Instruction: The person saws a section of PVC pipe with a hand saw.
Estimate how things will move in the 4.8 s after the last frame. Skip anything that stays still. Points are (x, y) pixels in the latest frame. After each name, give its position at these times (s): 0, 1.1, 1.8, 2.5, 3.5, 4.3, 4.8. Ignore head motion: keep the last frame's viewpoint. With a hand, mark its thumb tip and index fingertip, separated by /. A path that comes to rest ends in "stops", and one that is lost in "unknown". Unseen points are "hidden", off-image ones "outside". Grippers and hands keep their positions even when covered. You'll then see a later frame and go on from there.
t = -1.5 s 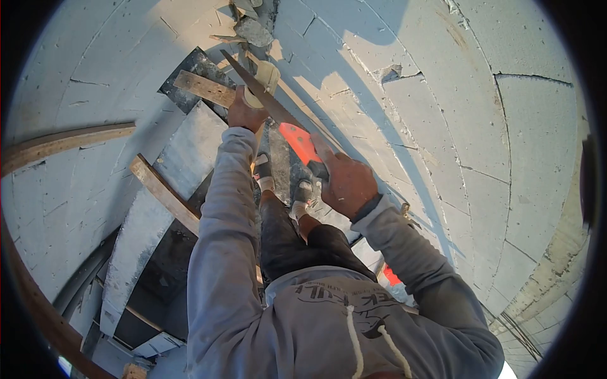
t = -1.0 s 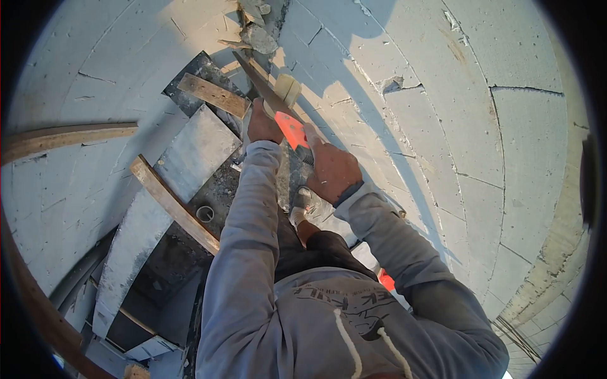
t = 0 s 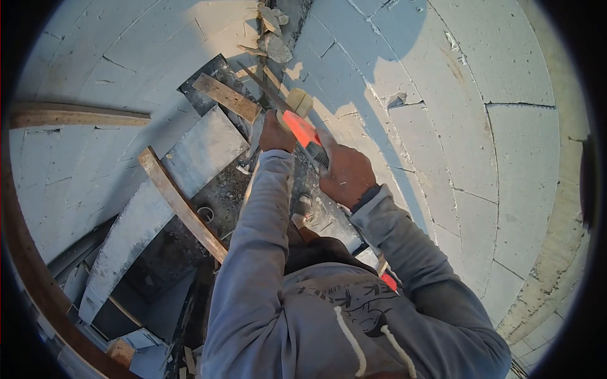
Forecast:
hollow pale yellow pipe (bamboo pole): (297, 103) (204, 188) (260, 360) (301, 357) (299, 360) (351, 370) outside
hand saw with orange handle: (286, 112) (291, 6) (47, 106) (240, 166) (201, 174) hidden hidden
left hand: (295, 120)/(279, 116) (223, 186)/(194, 186) (265, 359)/(253, 370) outside outside (353, 378)/outside outside
right hand: (326, 171)/(323, 129) (366, 57)/(347, 67) (133, 29)/(162, 108) (260, 167)/(267, 156) (235, 189)/(225, 182) (353, 360)/(333, 370) (350, 367)/(332, 376)

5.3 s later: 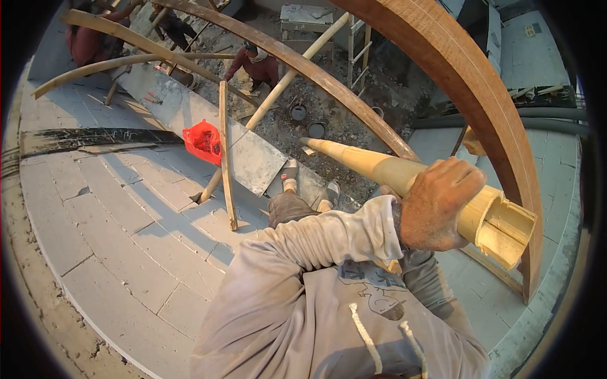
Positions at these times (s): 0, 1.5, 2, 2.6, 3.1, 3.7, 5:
hollow pale yellow pipe (bamboo pole): (384, 169) (271, 84) (225, 5) outside (240, 26) (239, 25) outside
left hand: (472, 232)/(484, 186) (325, 98)/(315, 47) (247, 14)/outside outside outside outside outside
right hand: (376, 189)/(396, 163) (298, 110)/(304, 89) (366, 45)/(369, 41) (409, 48)/(396, 33) (408, 60)/(413, 40) (422, 65)/(436, 45) (397, 28)/(431, 23)

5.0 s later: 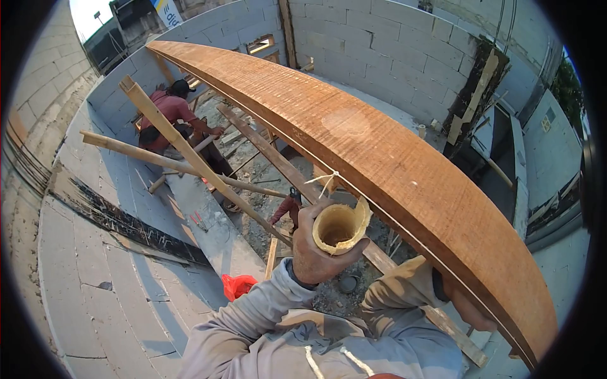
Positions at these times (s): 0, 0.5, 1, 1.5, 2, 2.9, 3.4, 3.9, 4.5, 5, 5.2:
left hand: (363, 246)/(333, 204) (363, 262)/(347, 206) (364, 252)/(347, 203) (365, 252)/(341, 205) (365, 251)/(342, 206) (364, 257)/(345, 206) (368, 258)/(348, 205) (369, 254)/(348, 204) (355, 250)/(338, 206) (369, 248)/(332, 199) (367, 246)/(336, 201)
right hand: (488, 306)/(511, 277) (491, 306)/(514, 278) (492, 305)/(514, 279) (492, 306)/(514, 280) (492, 305)/(515, 281) (496, 299)/(517, 276) (497, 299)/(518, 276) (497, 300)/(518, 279) (485, 311)/(509, 298) (490, 313)/(506, 287) (480, 330)/(504, 279)

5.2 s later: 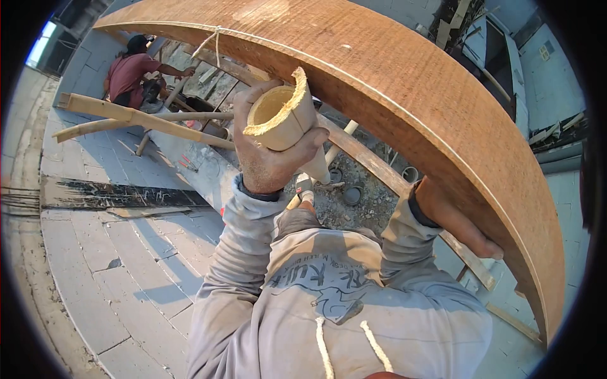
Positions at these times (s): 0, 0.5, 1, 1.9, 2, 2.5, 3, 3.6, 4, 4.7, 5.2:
hollow pale yellow pipe (bamboo pole): (289, 128) (342, 238) (393, 248) (472, 334) (470, 346) (484, 354) (484, 345) (483, 342) (478, 349) (484, 343) (483, 351)
hand saw with orange handle: hidden hidden hidden (452, 309) (452, 309) (452, 309) (452, 309) (452, 309) (452, 309) (450, 322) (469, 372)
left hand: (324, 135)/(273, 85) (362, 203)/(321, 167) (421, 253)/(392, 223) (444, 359)/(475, 334) (448, 363)/(487, 335) (467, 362)/(481, 351) (485, 352)/(493, 345) (486, 347)/(492, 341) (482, 350)/(488, 343) (481, 347)/(486, 341) (480, 356)/(488, 347)
right hand: (493, 259)/(519, 192) (499, 236)/(500, 178) (458, 247)/(441, 202) (466, 347)/(469, 353) (473, 352)/(470, 359) (481, 364)/(483, 366) (448, 368)/(446, 370) (441, 357)/(435, 358) (439, 344)/(438, 344) (440, 336)/(442, 335) outside

